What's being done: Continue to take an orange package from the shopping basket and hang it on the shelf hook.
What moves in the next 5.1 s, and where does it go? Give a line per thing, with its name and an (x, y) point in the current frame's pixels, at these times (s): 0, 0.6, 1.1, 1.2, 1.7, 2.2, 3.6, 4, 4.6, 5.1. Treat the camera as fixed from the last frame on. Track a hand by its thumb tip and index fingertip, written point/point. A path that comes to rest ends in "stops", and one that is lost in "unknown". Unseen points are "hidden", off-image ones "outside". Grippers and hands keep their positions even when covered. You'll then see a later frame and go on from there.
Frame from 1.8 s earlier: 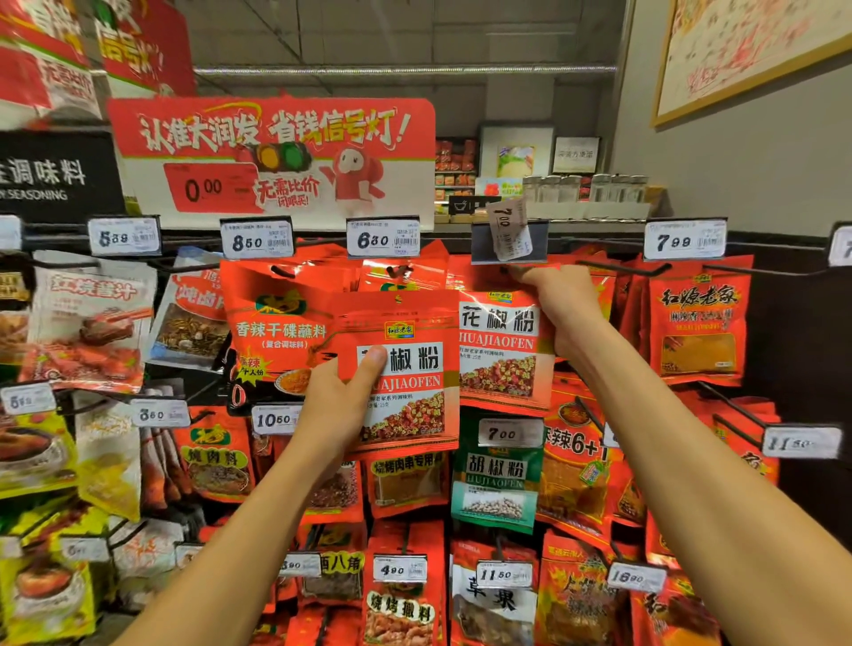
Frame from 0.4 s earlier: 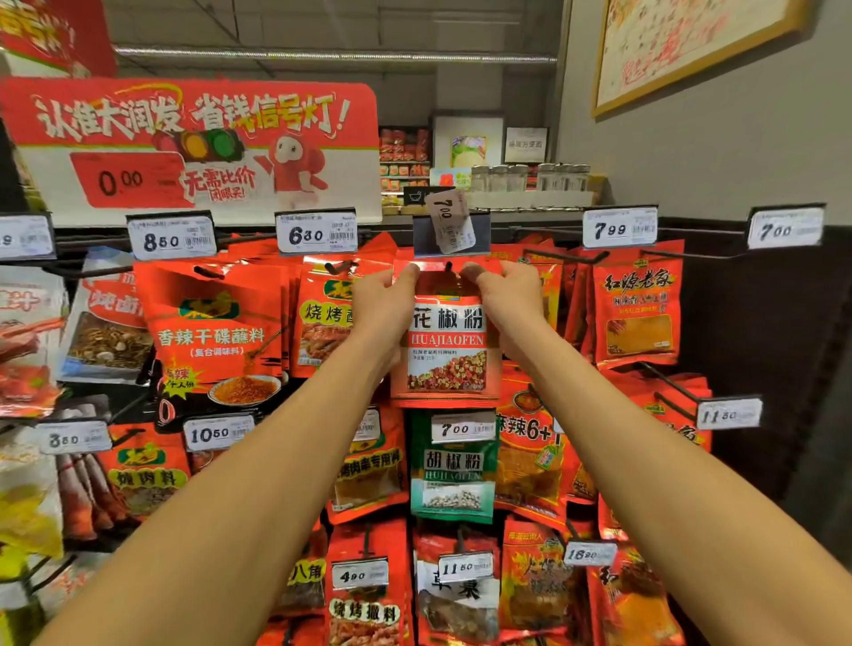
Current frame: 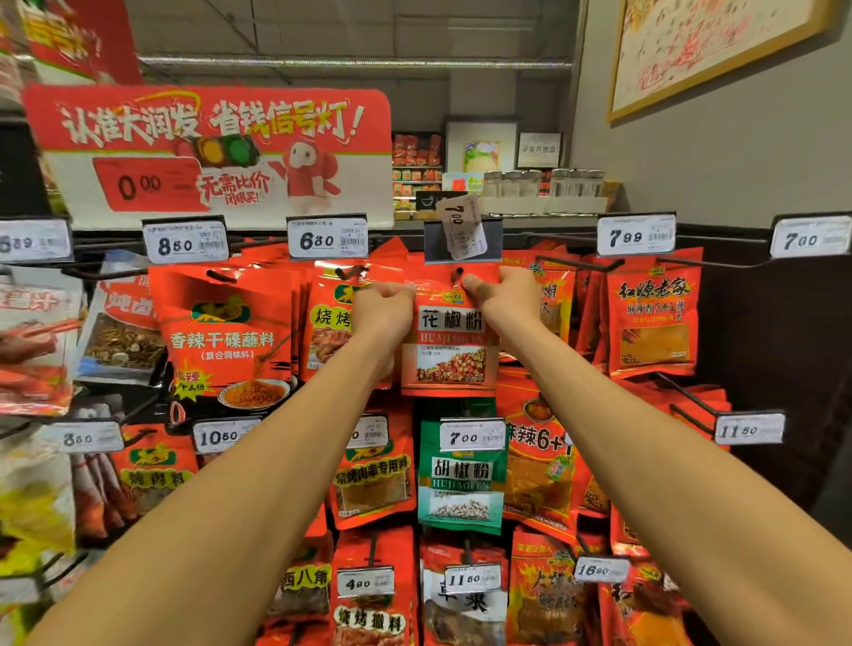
left hand: (409, 284)/(414, 290) (394, 332)/(410, 335) (391, 621)/(406, 626) outside outside outside outside outside outside outside
right hand: (463, 272)/(471, 287) (521, 320)/(510, 327) (563, 643)/outside outside outside outside outside outside outside outside

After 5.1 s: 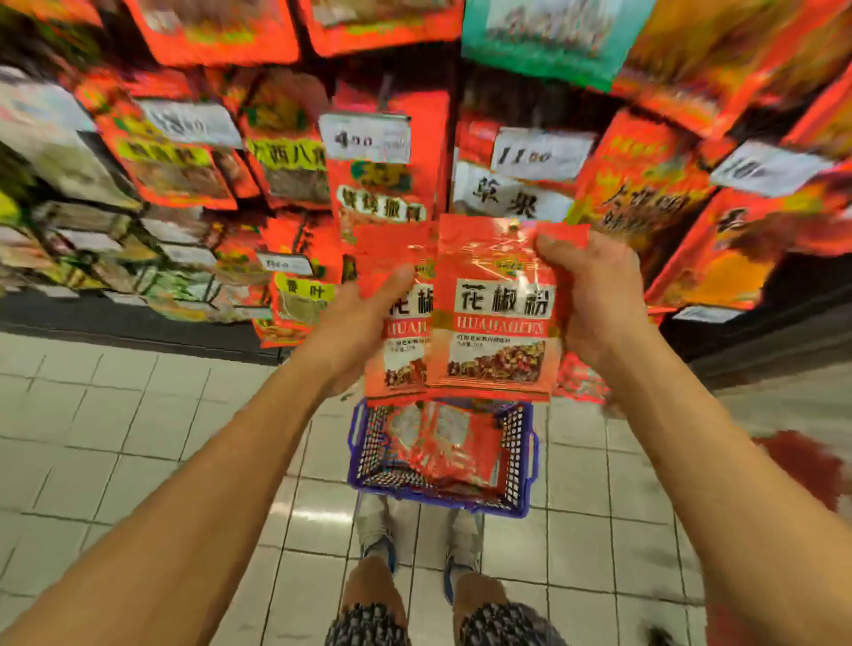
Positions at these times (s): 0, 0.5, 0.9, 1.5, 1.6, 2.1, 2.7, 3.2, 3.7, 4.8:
orange Sichuan pepper powder packet: (498, 309) outside hidden hidden hidden hidden hidden hidden hidden hidden

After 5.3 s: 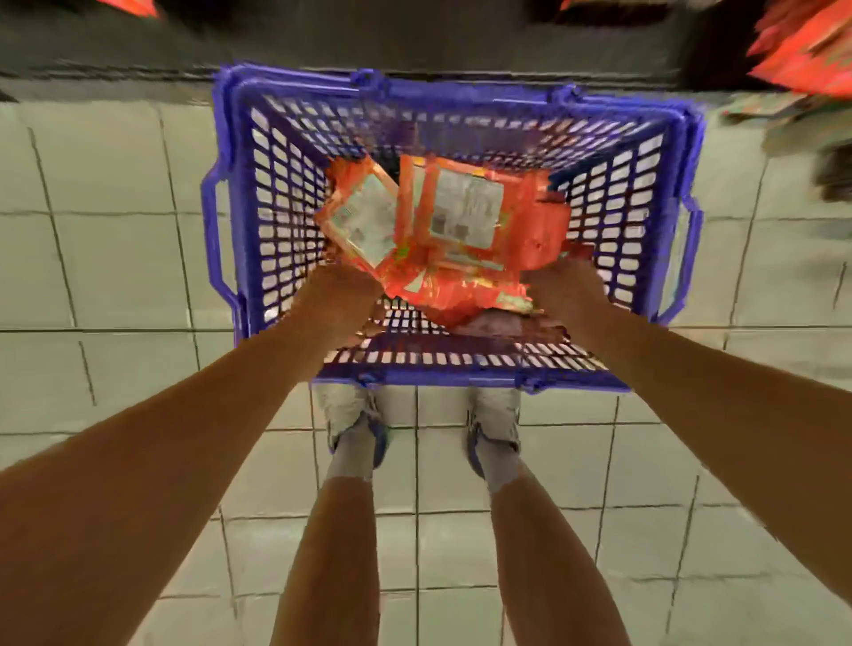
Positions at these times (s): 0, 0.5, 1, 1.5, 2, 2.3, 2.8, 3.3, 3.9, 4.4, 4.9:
orange Sichuan pepper powder packet: hidden hidden (478, 247) (469, 274) hidden hidden hidden hidden hidden hidden hidden
orange Sichuan pepper powder packet: (477, 213) (474, 213) (411, 240) (469, 232) hidden hidden hidden hidden hidden hidden hidden

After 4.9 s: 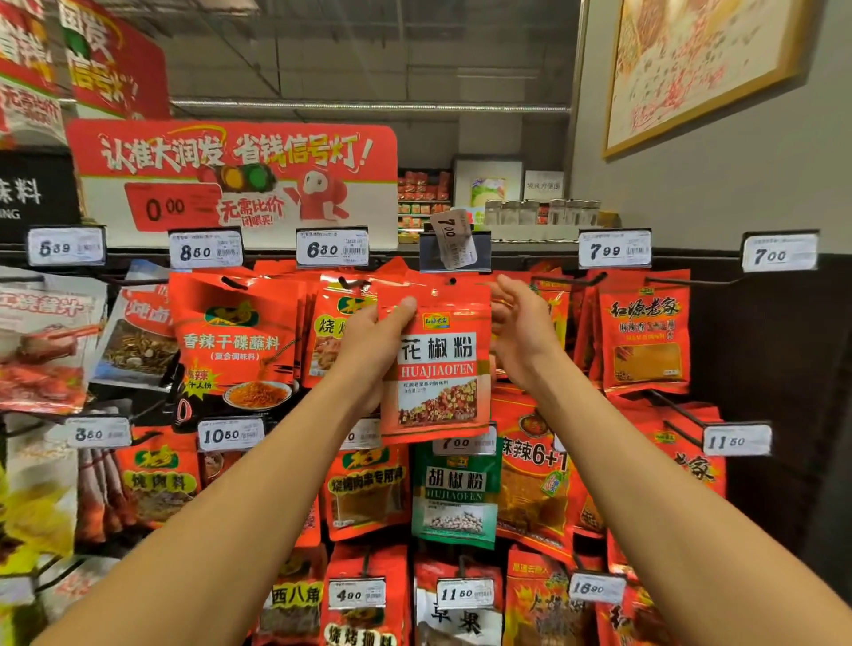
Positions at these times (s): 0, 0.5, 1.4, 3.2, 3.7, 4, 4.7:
orange Sichuan pepper powder packet: (435, 358) (451, 342) (452, 335) hidden hidden hidden hidden
left hand: (413, 302)/(414, 312) (431, 282)/(432, 294) (394, 312)/(404, 312) outside outside outside outside
right hand: (488, 280)/(471, 296) (467, 280)/(470, 297) (462, 278)/(481, 293) outside outside outside outside

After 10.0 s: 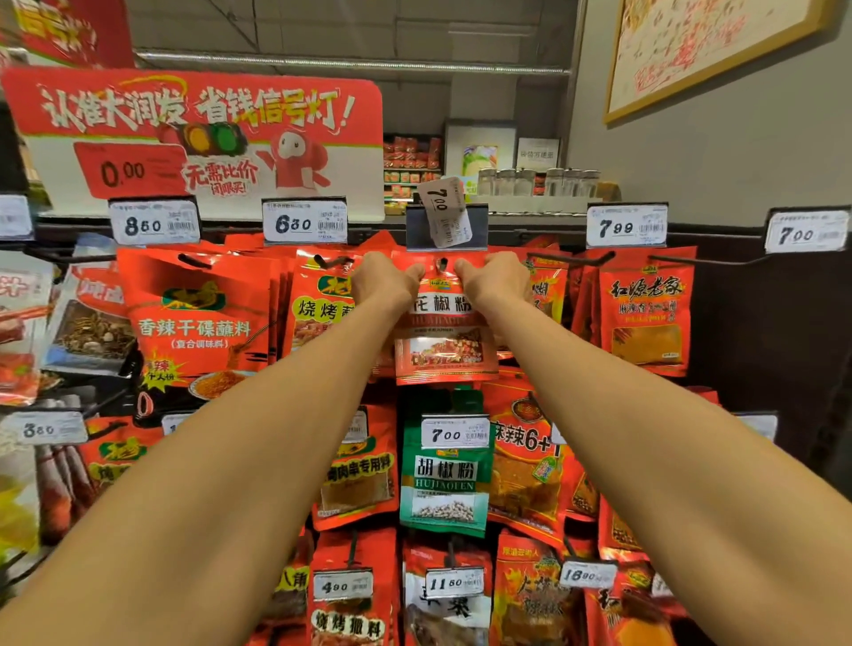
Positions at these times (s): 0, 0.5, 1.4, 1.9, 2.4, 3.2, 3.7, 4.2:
left hand: (422, 262)/(403, 280) (371, 391)/(387, 398) outside outside outside outside outside outside
right hand: (456, 256)/(476, 268) (515, 408)/(505, 416) outside outside outside outside outside outside

